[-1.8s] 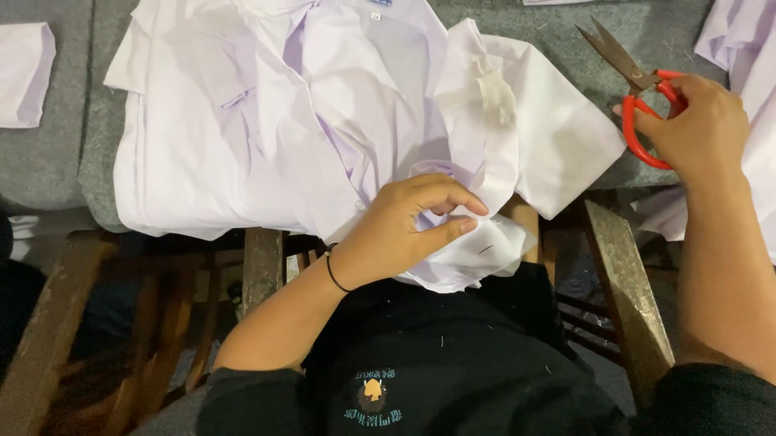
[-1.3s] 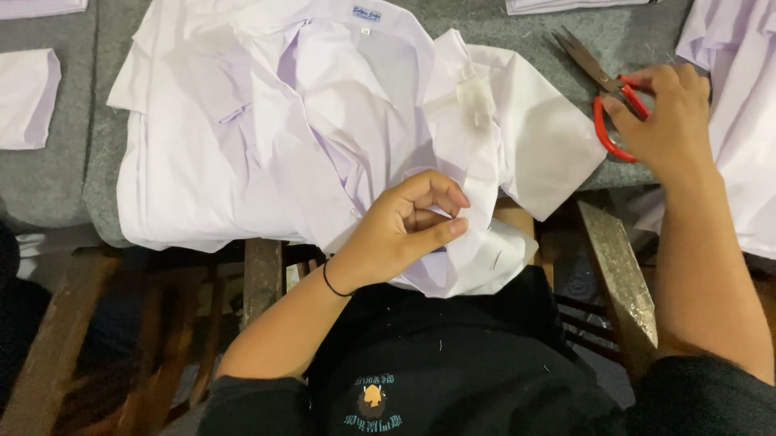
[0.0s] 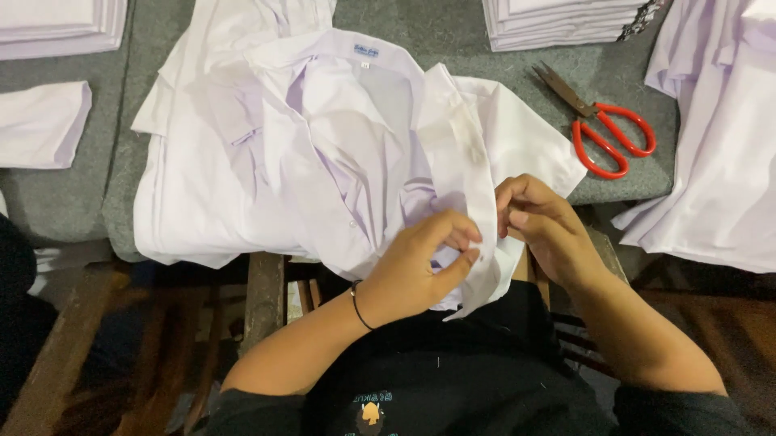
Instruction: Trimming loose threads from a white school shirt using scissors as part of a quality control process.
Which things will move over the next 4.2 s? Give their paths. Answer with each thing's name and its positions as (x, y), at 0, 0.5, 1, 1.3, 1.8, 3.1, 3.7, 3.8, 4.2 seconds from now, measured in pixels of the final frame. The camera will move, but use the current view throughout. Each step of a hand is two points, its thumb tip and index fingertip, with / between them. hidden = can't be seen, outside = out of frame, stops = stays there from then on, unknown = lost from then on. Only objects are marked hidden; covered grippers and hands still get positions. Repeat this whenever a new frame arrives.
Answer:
white school shirt with crest patch: (424, 182) (422, 190) (413, 192) (408, 195) (405, 189) (431, 196) (429, 204) (428, 205) (431, 214)
left hand: (478, 257)/(479, 236) (451, 233)/(446, 208) (401, 204)/(402, 180) (402, 206)/(407, 189) (359, 163)/(352, 138) (443, 182)/(467, 172) (388, 124)/(395, 97) (398, 131)/(385, 122) (397, 150)/(389, 153)
right hand: (513, 217)/(495, 206) (457, 258)/(453, 254) (436, 289)/(441, 289) (440, 181)/(437, 196) (441, 119)/(440, 128) (487, 57)/(487, 55) (447, 149)/(448, 160) (446, 150)/(447, 160) (434, 155)/(440, 158)

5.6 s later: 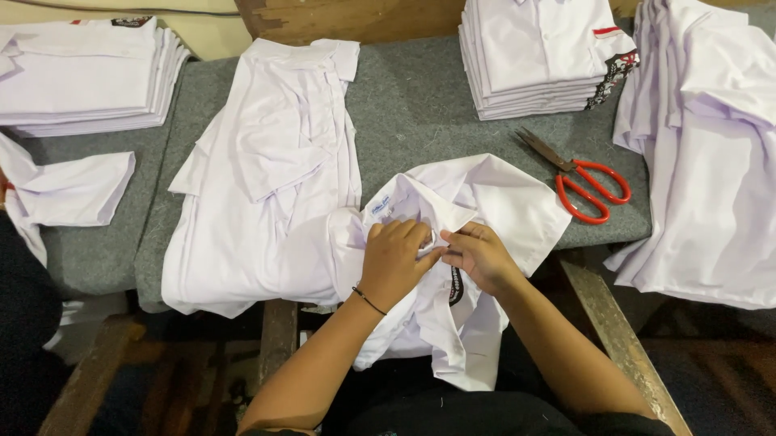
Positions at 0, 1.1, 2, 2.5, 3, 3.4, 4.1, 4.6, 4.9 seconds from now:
white school shirt with crest patch: (443, 260) (443, 261) (439, 257) (437, 259) (434, 263) (432, 264) (425, 268) (426, 280) (427, 278)
left hand: (442, 250)/(425, 244) (436, 252)/(424, 246) (427, 244)/(422, 249) (427, 243)/(424, 247) (423, 240)/(423, 246) (417, 236)/(415, 246) (410, 231)/(396, 190) (421, 288)/(422, 219) (424, 268)/(421, 230)
right hand: (447, 236)/(441, 235) (444, 238)/(434, 234) (440, 235)/(442, 249) (440, 232)/(440, 245) (434, 238)/(439, 246) (419, 246)/(426, 237) (422, 239)/(426, 240) (421, 274)/(427, 278) (424, 256)/(426, 263)

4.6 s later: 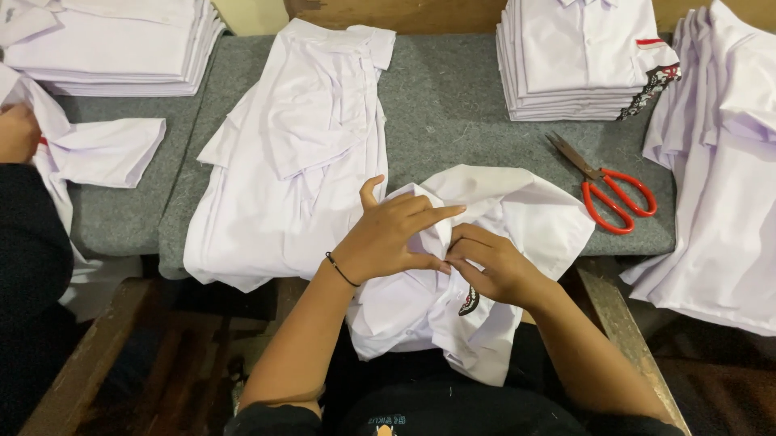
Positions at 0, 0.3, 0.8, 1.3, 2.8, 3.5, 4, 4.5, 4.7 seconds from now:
white school shirt with crest patch: (455, 266) (454, 265) (451, 262) (454, 262) (462, 256) (468, 253) stops
left hand: (450, 273)/(457, 206) (451, 256)/(451, 218) (446, 237)/(443, 219) (452, 233)/(445, 215) (445, 257)/(448, 249) (462, 243)/(467, 250) (452, 243)/(477, 247) (463, 244)/(469, 250) (466, 243)/(465, 248)
right hand: (449, 260)/(454, 265) (452, 243)/(455, 250) (459, 232)/(458, 233) (452, 233)/(454, 222) (463, 257)/(465, 257) (474, 246)/(477, 257) (480, 256)/(481, 264) (474, 244)/(480, 251) (475, 240)/(480, 247)

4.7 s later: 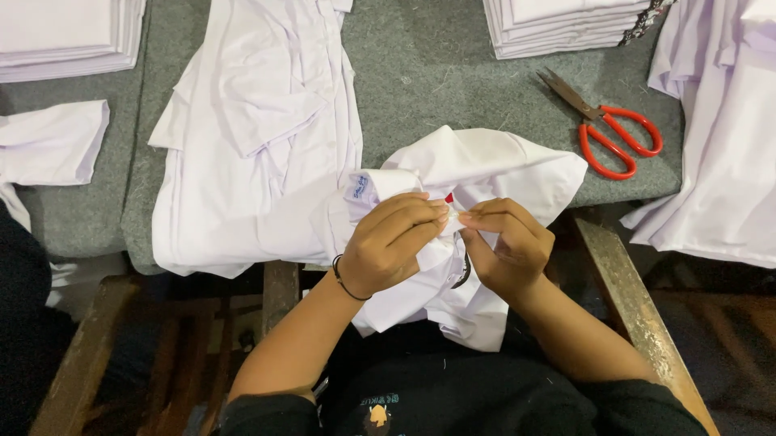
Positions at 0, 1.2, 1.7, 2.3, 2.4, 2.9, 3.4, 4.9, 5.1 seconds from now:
left hand: (445, 222)/(445, 228) (423, 216)/(422, 208) (423, 208)/(413, 209) (414, 197)/(418, 201) (414, 193)/(424, 196) (417, 197)/(426, 203) (412, 202)/(415, 210) (417, 196)/(381, 165) (411, 213)/(404, 193)
right hand: (458, 214)/(463, 222) (436, 207)/(431, 206) (428, 215)/(421, 201) (428, 207)/(426, 195) (430, 203)/(427, 193) (431, 203)/(428, 194) (432, 214)/(432, 207) (459, 193)/(466, 179) (451, 201)/(456, 186)

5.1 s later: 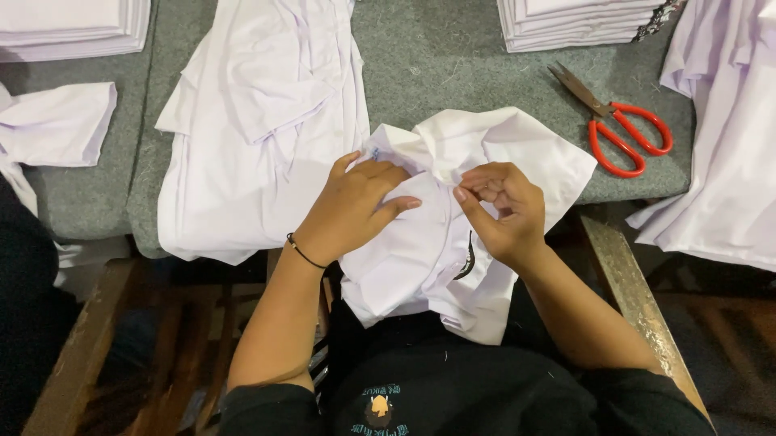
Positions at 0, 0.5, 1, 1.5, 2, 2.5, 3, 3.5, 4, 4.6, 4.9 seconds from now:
white school shirt with crest patch: (449, 216) (447, 219) (443, 220) (447, 227) (436, 241) (439, 221) (432, 206) (430, 187) (429, 196) stops
left hand: (419, 201)/(412, 181) (418, 224)/(410, 209) (407, 216)/(385, 218) (412, 208)/(390, 220) (409, 202)/(378, 209) (416, 146)/(366, 152) (392, 93)/(374, 110) (375, 108)/(383, 74) (373, 186)/(379, 165) (392, 179)/(383, 169) (394, 180)/(388, 175)
right hand: (460, 191)/(465, 175) (455, 176)/(462, 180) (477, 202)/(438, 178) (456, 209)/(468, 210) (443, 243)/(476, 226) (464, 170)/(492, 153) (455, 126)/(511, 119) (464, 61)/(458, 36) (425, 198)/(424, 176) (423, 169)/(424, 160) (421, 171)/(419, 167)

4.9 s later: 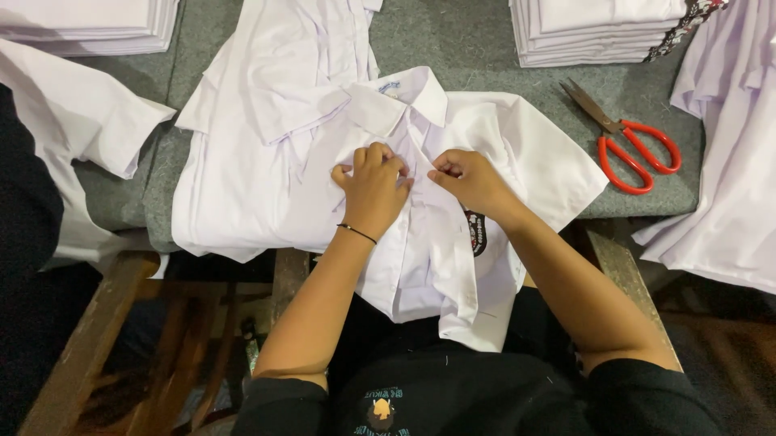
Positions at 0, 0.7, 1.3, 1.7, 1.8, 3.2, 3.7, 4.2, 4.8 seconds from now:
left hand: (406, 185)/(401, 179) (412, 176)/(409, 169) (419, 179)/(414, 175) (422, 179)/(413, 175) (420, 176)/(409, 171) (417, 168)/(423, 177) (416, 166)/(417, 175) (405, 237)/(390, 224) (411, 239)/(404, 238)
right hand: (433, 177)/(431, 173) (422, 181)/(422, 177) (425, 172)/(427, 166) (423, 180)/(427, 168) (423, 177)/(427, 170) (434, 170)/(433, 173) (430, 178)/(428, 179) (453, 224)/(456, 219) (452, 243)/(459, 239)

